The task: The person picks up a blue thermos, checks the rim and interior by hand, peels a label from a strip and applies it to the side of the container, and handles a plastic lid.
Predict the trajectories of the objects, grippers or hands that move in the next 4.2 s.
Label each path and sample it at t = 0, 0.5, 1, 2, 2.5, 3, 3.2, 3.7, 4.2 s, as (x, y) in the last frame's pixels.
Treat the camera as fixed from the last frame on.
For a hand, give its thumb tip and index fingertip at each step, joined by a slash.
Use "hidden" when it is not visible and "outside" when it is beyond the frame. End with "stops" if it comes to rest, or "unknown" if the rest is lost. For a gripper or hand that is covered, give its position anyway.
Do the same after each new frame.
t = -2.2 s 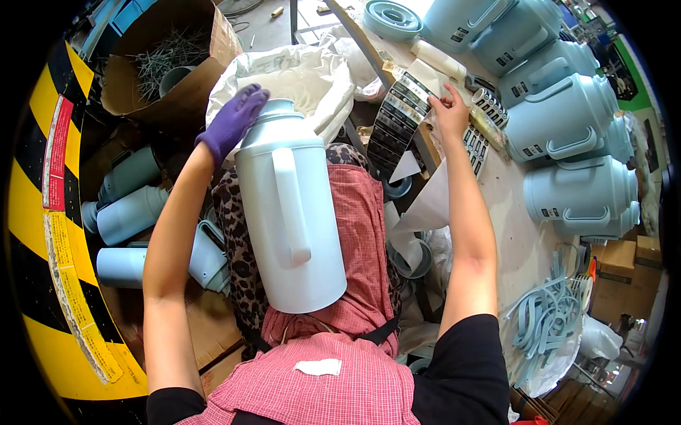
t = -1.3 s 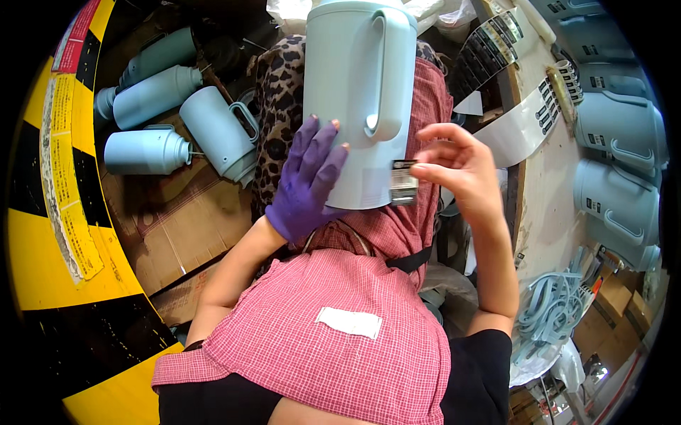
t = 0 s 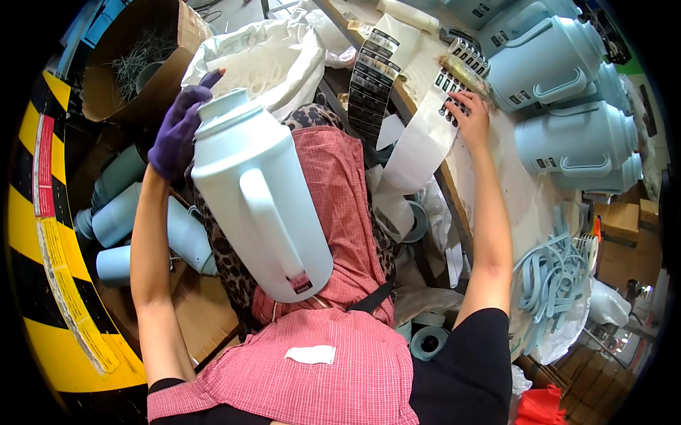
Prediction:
light blue thermos body: (261, 200) (266, 197) (266, 194) (268, 197) (247, 197) (237, 195) (234, 158) (354, 217) (325, 202)
narrow black brand sticker: hidden (445, 107) (268, 177) (252, 160) (201, 149) (181, 162) (142, 156) (242, 244) hidden
round blue threaded base cap: hidden hidden hidden hidden hidden (410, 326) (442, 335) (505, 272) (495, 193)
left hand: (201, 110)/(211, 98) (249, 72)/(244, 71) (237, 182)/(239, 166) (210, 166)/(195, 143) (182, 112)/(187, 85) (196, 100)/(214, 77) (154, 125)/(160, 98) (250, 216)/(247, 192) (139, 235)/(142, 192)
right hand: (446, 102)/(450, 93) (446, 108)/(448, 105) (287, 173)/(289, 166) (282, 153)/(289, 126) (444, 307)/(442, 310) (409, 329)/(419, 311) (449, 335)/(462, 321) (466, 362)/(512, 314) (489, 258)/(484, 227)

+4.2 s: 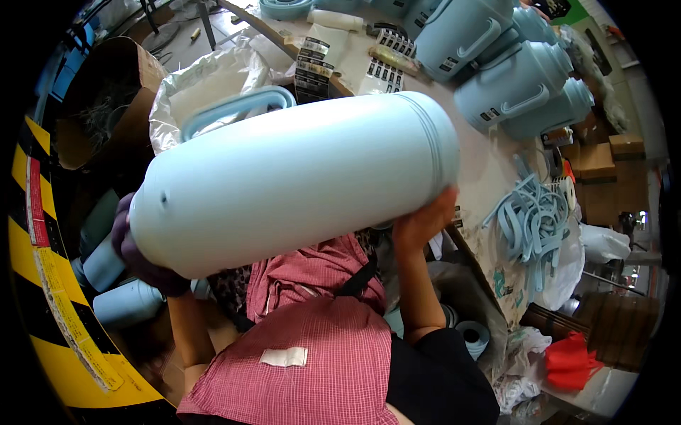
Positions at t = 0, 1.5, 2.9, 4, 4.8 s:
light blue thermos body: (287, 183) (257, 202) (254, 250) (267, 276) (237, 213)
round blue threaded base cap: (434, 143) (367, 178) hidden hidden hidden
blue U-shaped carry handle: hidden hidden (263, 80) (211, 146) (93, 269)
left hand: (132, 231)/(133, 197) (148, 242)/(136, 219) (263, 307)/(197, 264) (222, 236)/(234, 211) (138, 120)/(150, 100)
right hand: (446, 199)/(436, 178) (417, 206)/(398, 150) (349, 131)/(351, 85) (326, 187)/(333, 139) (320, 139)/(296, 162)

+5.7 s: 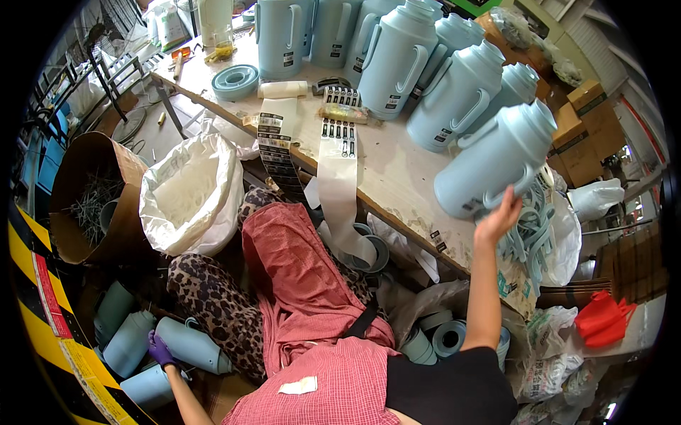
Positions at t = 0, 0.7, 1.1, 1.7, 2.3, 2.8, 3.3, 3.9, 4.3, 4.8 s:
light blue thermos body: (495, 161) (476, 127) stops
light blue thermos body: (191, 345) (141, 309) (193, 299) (253, 337) (54, 239) (82, 276) (240, 278) (246, 287) (244, 277) (246, 277)
rectangular barcode label: (471, 205) (458, 148) stops
white sealing ring: hidden hidden hidden hidden hidden hidden (190, 199) (226, 283) (226, 282) hidden
left hand: (151, 332)/(148, 326) (170, 325)/(164, 319) (127, 373)/(117, 323) (254, 375)/(219, 300) (82, 234)/(43, 209) (85, 313)/(65, 299) (252, 323)/(195, 267) (240, 308)/(217, 302) (254, 291)/(213, 283) (252, 291)/(217, 283)
right hand: (509, 189)/(515, 184) (244, 273)/(228, 256) (287, 246)/(274, 241) (252, 368)/(222, 355) (166, 258)/(144, 219) (199, 190)/(197, 190) (192, 196)/(187, 189) (236, 275)/(218, 272) (240, 291)/(237, 281) (236, 275)/(232, 271)

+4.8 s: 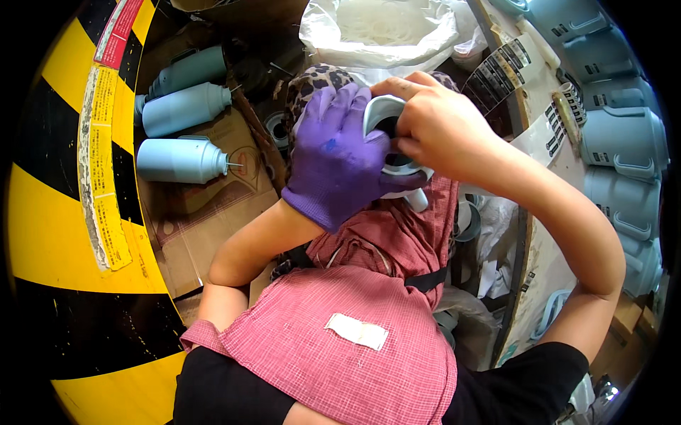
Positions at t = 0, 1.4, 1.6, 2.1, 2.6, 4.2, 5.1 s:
light blue thermos body: (392, 143) (369, 134) (373, 135) (371, 137) (371, 137) (371, 137) (378, 143)
rectangular barcode label: hidden hidden hidden hidden (521, 75) (385, 211) hidden
left hand: (407, 168)/(382, 125) (353, 21)/(353, 8) (341, 31)/(340, 24) (280, 93)/(293, 82) (280, 102)/(292, 91) (305, 93)/(308, 76) (378, 14)/(386, 14)
right hand: (404, 138)/(402, 129) (519, 65)/(523, 62) (522, 68)/(529, 66) (516, 67)/(526, 65) (525, 71)/(528, 69) (496, 183)/(501, 177) (553, 144)/(557, 141)

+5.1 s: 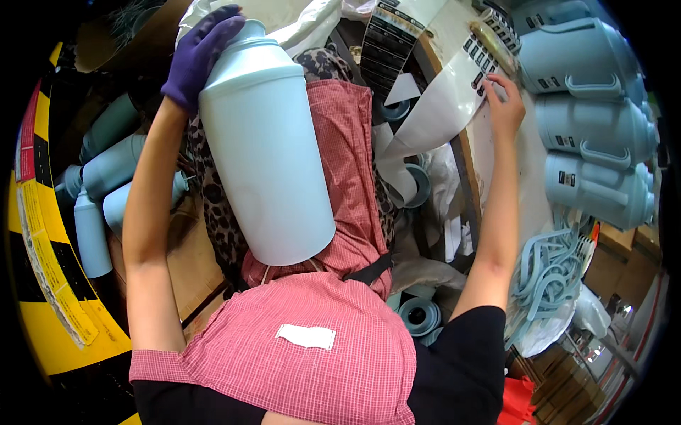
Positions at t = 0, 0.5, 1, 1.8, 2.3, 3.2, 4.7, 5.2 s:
light blue thermos body: (266, 149) (262, 150) (262, 150) (265, 149) (271, 157) (220, 139) (397, 174) (318, 152)
narrow black brand sticker: (482, 85) (480, 84) (329, 126) (264, 106) (257, 107) (150, 103) (291, 190) (217, 205)
round blue threaded base cap: hidden hidden hidden hidden hidden (391, 295) (530, 269) (511, 196)
left hand: (224, 18)/(239, 11) (172, 129)/(185, 116) (195, 169)/(212, 149) (239, 105)/(223, 113) (262, 105)/(205, 61) (177, 22)/(202, 8) (288, 144)/(293, 122) (224, 162)/(221, 136)
right hand: (486, 81)/(490, 76) (484, 82)/(488, 77) (322, 136)/(327, 127) (272, 102)/(284, 102) (295, 105)/(302, 77) (384, 316)/(385, 303) (522, 333)/(536, 292) (479, 206)/(496, 191)

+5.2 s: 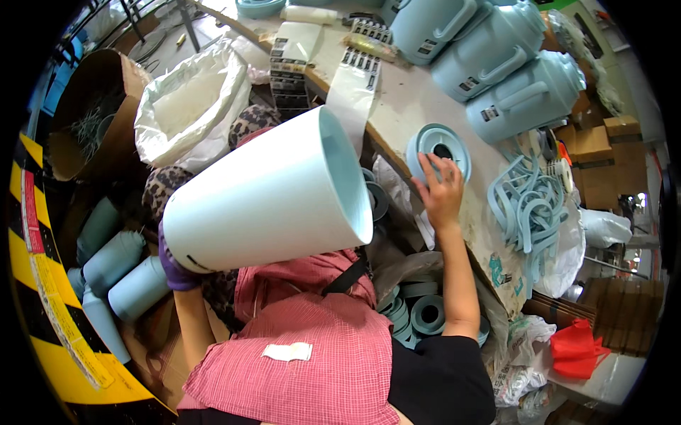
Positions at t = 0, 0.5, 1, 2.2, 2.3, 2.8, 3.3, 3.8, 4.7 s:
light blue thermos body: (266, 197) (291, 197) (277, 216) (183, 254) (210, 277) (196, 267) (234, 282) (240, 286) (242, 111)
narrow black brand sticker: (198, 262) (225, 252) (198, 285) hidden hidden hidden hidden hidden (203, 113)
round blue threaded base cap: (439, 155) (456, 152) (433, 186) hidden hidden hidden hidden hidden hidden
blue U-shaped carry handle: hidden hidden hidden (577, 137) (561, 83) (182, 109) (149, 169) (167, 167) (177, 290)
left hand: (194, 224)/(186, 204) (202, 221)/(197, 205) (174, 220)/(161, 210) (144, 324)/(85, 264) (217, 340)/(136, 313) (240, 317)/(136, 274) (157, 251)/(175, 225) (189, 255)/(194, 247) (125, 164)/(108, 134)
right hand: (416, 179)/(420, 157) (449, 211)/(478, 170) (396, 263)/(412, 224) (524, 169)/(532, 157) (489, 157)/(508, 146) (266, 152)/(264, 102) (278, 167)/(273, 125) (283, 185)/(274, 148) (270, 93)/(253, 98)

